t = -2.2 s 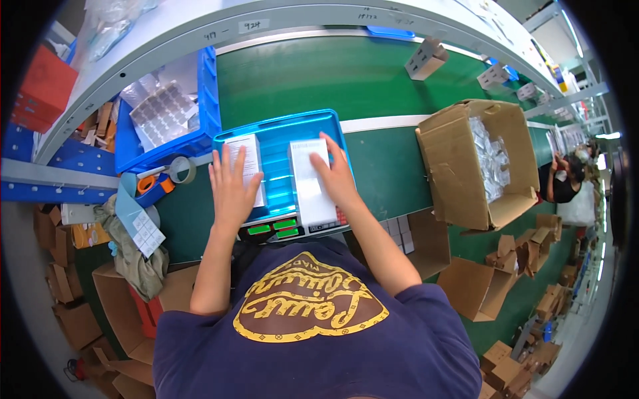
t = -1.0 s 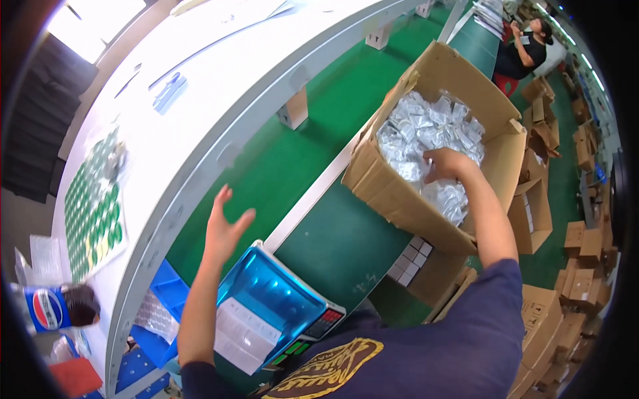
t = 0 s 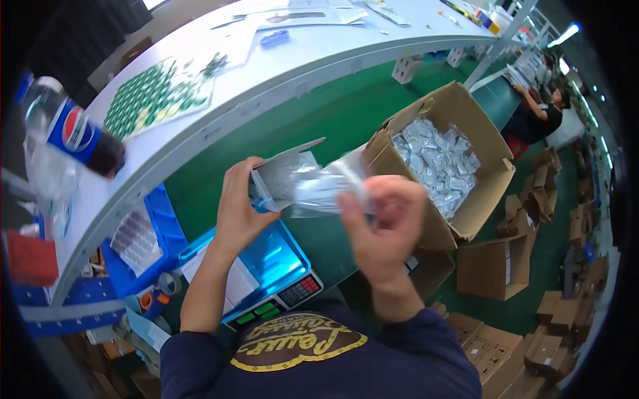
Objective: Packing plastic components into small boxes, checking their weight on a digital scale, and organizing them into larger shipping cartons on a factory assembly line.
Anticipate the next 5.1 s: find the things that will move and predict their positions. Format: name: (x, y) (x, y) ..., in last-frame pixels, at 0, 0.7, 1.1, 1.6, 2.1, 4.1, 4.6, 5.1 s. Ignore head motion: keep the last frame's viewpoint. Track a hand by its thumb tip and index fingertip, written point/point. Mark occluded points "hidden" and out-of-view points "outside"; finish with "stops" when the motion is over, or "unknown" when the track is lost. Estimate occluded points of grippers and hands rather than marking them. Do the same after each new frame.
white product box: (283, 180) (243, 282) (248, 334) (267, 345) (265, 345) (250, 259) stops
small clear plastic parts packet: (329, 187) (261, 273) (261, 311) hidden hidden hidden hidden hidden
left hand: (277, 207)/(260, 162) (268, 279)/(214, 246) (272, 336)/(230, 304) (272, 323)/(258, 294) (277, 328)/(237, 291) (226, 265)/(202, 249) stops
right hand: (336, 202)/(368, 189) (257, 314)/(251, 295) (283, 349)/(271, 304) (276, 313)/(279, 307) (273, 316)/(253, 299) (244, 251)/(247, 216) (238, 248)/(244, 222) (231, 243)/(228, 231)

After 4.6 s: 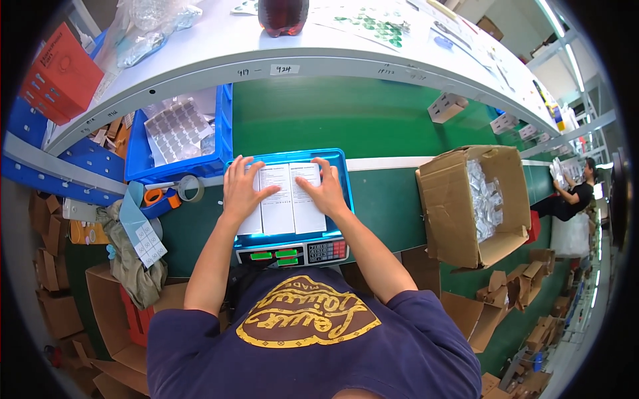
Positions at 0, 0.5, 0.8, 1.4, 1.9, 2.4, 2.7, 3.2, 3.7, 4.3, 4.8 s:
white product box: (447, 107) (447, 107) (447, 107) (447, 107) (447, 107) (447, 107) (447, 107) (447, 107) (447, 107) (447, 107) (427, 108)
left hand: (275, 189)/(260, 165) (277, 188)/(264, 164) (277, 186)/(263, 161) (216, 186)/(213, 180) outside outside outside outside unknown
right hand: (298, 181)/(313, 161) (293, 173)/(294, 161) (328, 163)/(333, 154) (394, 189)/(397, 179) (381, 221)/(389, 211) (377, 227)/(387, 220) (377, 234)/(386, 226) (493, 164)/(494, 161) (444, 193)/(450, 185) (471, 180)/(474, 166) (485, 168)/(492, 164)

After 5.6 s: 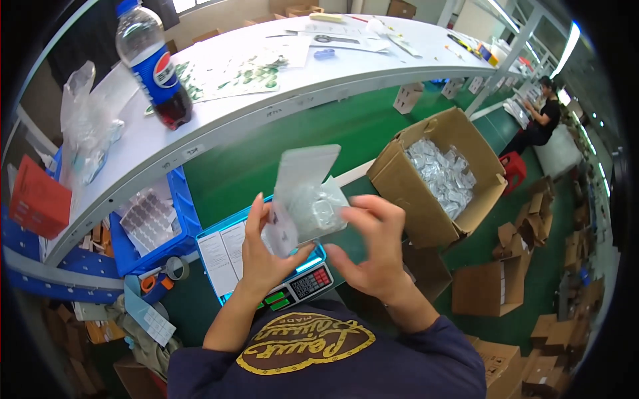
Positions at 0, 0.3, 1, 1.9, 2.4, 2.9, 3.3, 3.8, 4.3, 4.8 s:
white product box: (302, 207) (282, 274) (291, 297) (289, 301) (299, 238) (292, 230) stops
small clear plastic parts packet: (321, 209) (297, 259) hidden hidden hidden hidden hidden hidden hidden hidden
left hand: (311, 247)/(263, 198) (297, 303)/(275, 256) (298, 288)/(289, 249) (297, 293)/(285, 258) (266, 259)/(251, 236) (277, 278)/(273, 248) stops
right hand: (330, 248)/(345, 210) (311, 303)/(304, 246) (302, 272)/(301, 262) (305, 267)/(295, 276) (308, 221)/(313, 202) (299, 212)/(302, 207) (339, 198)/(335, 194) (444, 187)/(445, 173) (425, 208)/(423, 195) (441, 185)/(444, 176)

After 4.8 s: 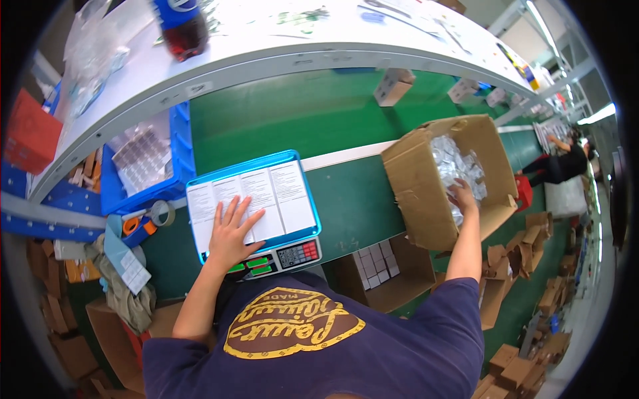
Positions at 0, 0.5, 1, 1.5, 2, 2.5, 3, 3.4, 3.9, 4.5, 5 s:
white product box: (393, 87) (393, 87) (393, 87) (393, 87) (366, 90) (358, 89) (367, 163) (310, 220) (297, 265) (287, 283) (285, 279)
small clear plastic parts packet: hidden hidden (447, 102) hidden hidden hidden (372, 164) (317, 230) (292, 269) hidden hidden
left hand: (259, 244)/(263, 213) (260, 244)/(261, 213) (257, 246)/(260, 215) (253, 251)/(256, 219) (254, 251)/(260, 220) (253, 251)/(257, 219) (312, 235)/(307, 184) (304, 267)/(274, 207) (285, 320)/(265, 258) (287, 275)/(280, 236) (286, 281)/(251, 214)
right hand: (451, 185)/(455, 177) (451, 178)/(454, 177) (460, 106)/(461, 107) (384, 66)/(394, 57) (372, 80)/(375, 77) (352, 93)/(359, 93) (353, 189)/(358, 188) (326, 293)/(332, 286) (299, 327)/(304, 266) (296, 256)/(292, 240) (296, 245)/(272, 236)

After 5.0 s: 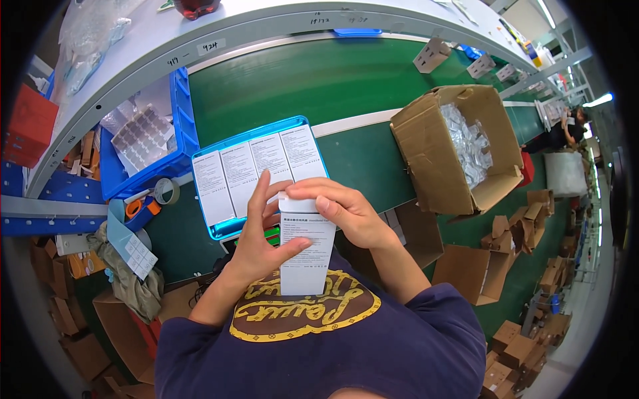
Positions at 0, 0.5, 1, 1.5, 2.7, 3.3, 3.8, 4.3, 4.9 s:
white product box: (305, 244) (309, 250) (307, 251) (270, 191) (271, 161) (271, 161) (271, 161) (271, 161) (211, 190)
left hand: (307, 245)/(268, 174) (307, 248)/(295, 191) (303, 243)/(282, 179) (256, 163)/(249, 147) (198, 234)/(197, 237) (210, 235)/(199, 235) (211, 236)/(199, 236) (170, 197)/(173, 191) (205, 214)/(179, 187)
right hand: (320, 203)/(293, 196) (331, 213)/(306, 205) (309, 214)/(288, 202) (322, 184)/(318, 169) (338, 192)/(335, 189) (338, 191)/(336, 193) (339, 192)/(336, 195) (347, 152)/(343, 147) (257, 197)/(249, 168)

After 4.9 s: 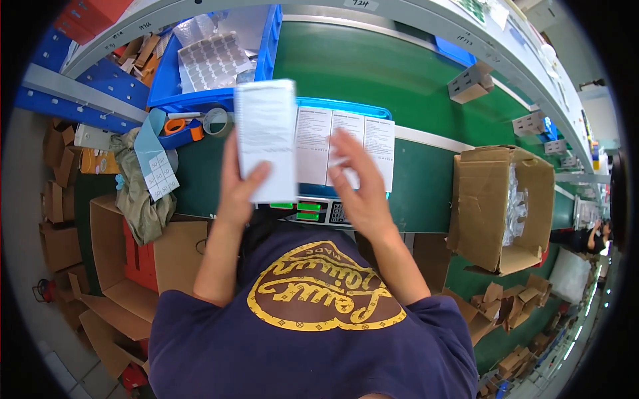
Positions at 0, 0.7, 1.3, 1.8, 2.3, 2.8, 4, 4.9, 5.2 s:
white product box: (276, 141) (276, 140) (275, 147) (377, 243) (413, 286) (400, 247) (362, 228) hidden hidden
white product box: (313, 146) (310, 145) (311, 152) (430, 270) (435, 307) (417, 262) (370, 246) hidden hidden
white product box: (346, 148) (345, 150) (345, 156) (450, 292) (439, 320) (422, 271) (368, 260) hidden hidden
white product box: (379, 152) (376, 155) (376, 160) (469, 307) (444, 332) (429, 276) (373, 272) hidden hidden
white product box: (267, 142) (241, 140) (239, 144) (301, 209) (372, 254) (367, 222) (353, 206) hidden hidden
left hand: (268, 165)/(245, 125) (242, 148)/(235, 129) (250, 140)/(228, 135) (320, 271)/(308, 202) (393, 288)/(399, 253) (391, 242)/(388, 226) (358, 228)/(366, 226) unknown
right hand: (331, 172)/(335, 139) (376, 155)/(387, 140) (374, 146)/(387, 151) (468, 341)/(476, 320) (442, 338)/(442, 336) (431, 274)/(430, 275) (363, 261)/(362, 252) (378, 280)/(379, 272) (514, 243)/(511, 230)

